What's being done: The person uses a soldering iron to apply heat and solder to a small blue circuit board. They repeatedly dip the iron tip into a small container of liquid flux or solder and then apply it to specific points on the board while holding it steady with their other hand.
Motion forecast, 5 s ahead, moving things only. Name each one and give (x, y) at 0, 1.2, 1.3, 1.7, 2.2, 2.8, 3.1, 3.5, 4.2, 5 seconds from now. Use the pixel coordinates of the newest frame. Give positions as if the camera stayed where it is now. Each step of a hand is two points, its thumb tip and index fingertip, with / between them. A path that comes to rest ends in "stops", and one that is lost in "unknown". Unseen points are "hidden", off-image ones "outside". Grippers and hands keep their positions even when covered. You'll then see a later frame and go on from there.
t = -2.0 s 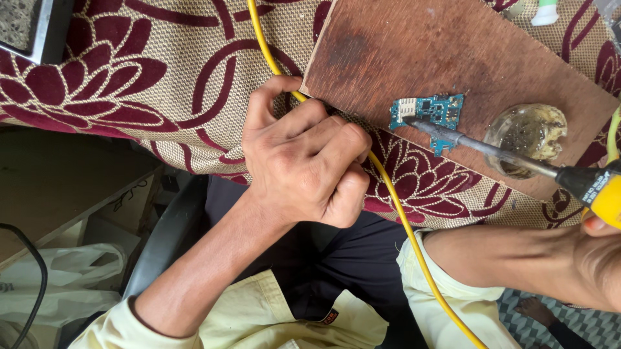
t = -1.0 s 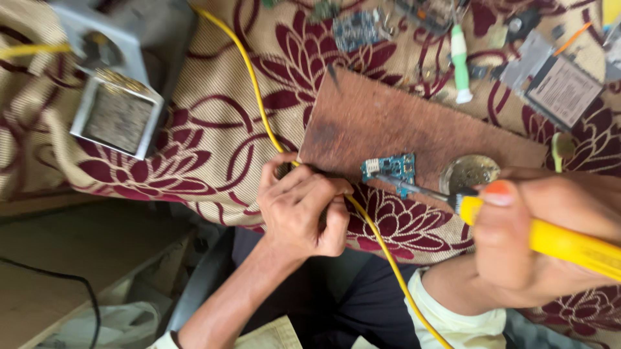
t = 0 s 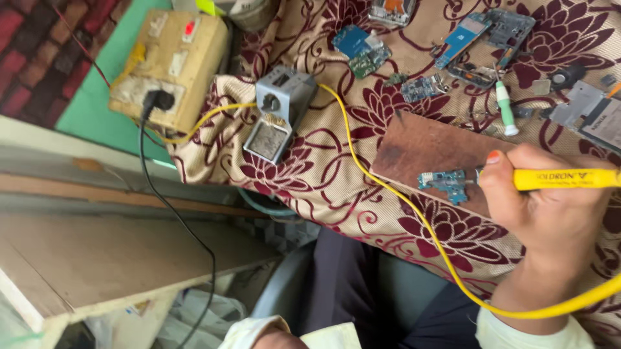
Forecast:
yellow soldering iron: (524, 179) (512, 195) (512, 201) (523, 202) (524, 213) (522, 203) (538, 222) (533, 213) (524, 201) (463, 170)
left hand: (330, 232)/(327, 215) (400, 198)/(406, 167) (395, 198)/(407, 171) (390, 195)/(401, 171) (392, 194)/(401, 172) (393, 194)/(401, 173) (394, 194)/(401, 173) (394, 195)/(401, 175) (395, 194)/(402, 174) (389, 193)/(392, 174)
right hand: (495, 164)/(512, 184) (497, 163)/(508, 175) (498, 175)/(507, 189) (531, 174)/(529, 184) (537, 196)/(538, 198) (495, 186)/(507, 181) (541, 208)/(542, 212) (534, 193)/(537, 196) (509, 187)/(521, 187) (447, 158)/(471, 168)

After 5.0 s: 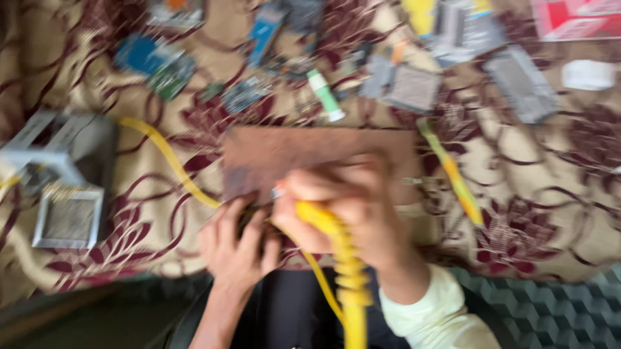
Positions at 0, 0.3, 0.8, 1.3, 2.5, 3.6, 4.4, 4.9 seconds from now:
yellow soldering iron: (309, 210) (307, 214) (338, 235) (380, 229) (472, 221) (448, 238) (385, 227) (375, 194)
left hand: (269, 227)/(261, 208) (290, 225)/(275, 207) (295, 222)/(290, 204) (301, 207)/(289, 194) (295, 202)/(288, 182) (291, 201)/(285, 185) (288, 201)/(281, 185) (271, 207)/(273, 180)
right hand: (289, 203)/(314, 207) (305, 198)/(310, 205) (320, 228)/(327, 233) (354, 211)/(369, 229) (483, 202)/(472, 222) (453, 221)/(441, 231) (381, 210)/(380, 217) (356, 176)/(363, 196)

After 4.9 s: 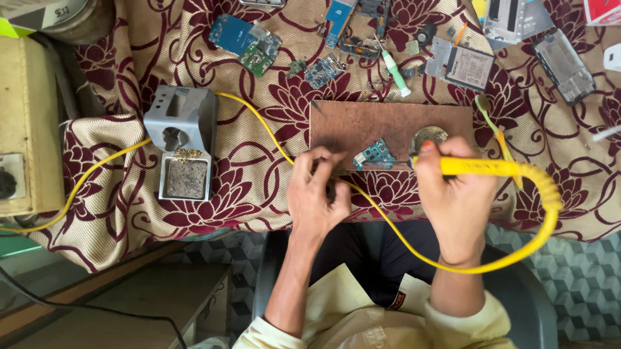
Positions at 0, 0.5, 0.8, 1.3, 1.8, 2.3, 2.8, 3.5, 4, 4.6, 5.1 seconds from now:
yellow soldering iron: (444, 166) (430, 152) (440, 154) (454, 178) (451, 180) (461, 184) (454, 179) (419, 144) (456, 172) (451, 179) (456, 183)
left hand: (336, 181)/(340, 157) (326, 179)/(329, 160) (327, 179)/(332, 163) (328, 179)/(334, 164) (329, 178)/(336, 167) (330, 178)/(337, 166) (338, 177)/(344, 161) (358, 179)/(356, 168) (358, 176)/(356, 167) (356, 176)/(355, 167) (340, 181)/(352, 168)
right hand: (426, 150)/(431, 168) (406, 137)/(424, 160) (413, 140)/(428, 162) (428, 171)/(447, 172) (435, 179)/(446, 179) (451, 173)/(457, 183) (445, 165)/(451, 175) (389, 138)/(411, 148) (443, 152)/(452, 163) (442, 164)/(448, 173) (445, 165)/(449, 177)

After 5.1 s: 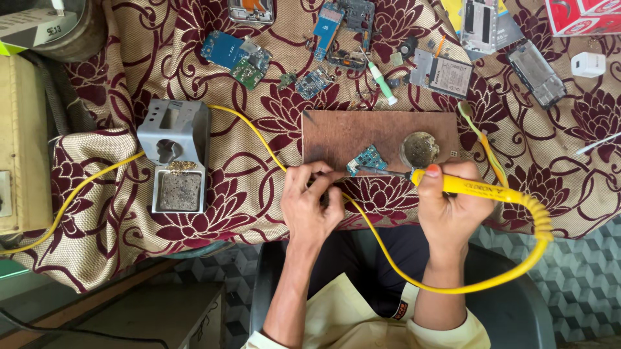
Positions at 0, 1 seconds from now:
yellow soldering iron: (441, 182) (507, 189)
left hand: (331, 187)/(341, 174) (358, 185)/(346, 164)
right hand: (429, 166)/(434, 177) (500, 169)/(497, 184)

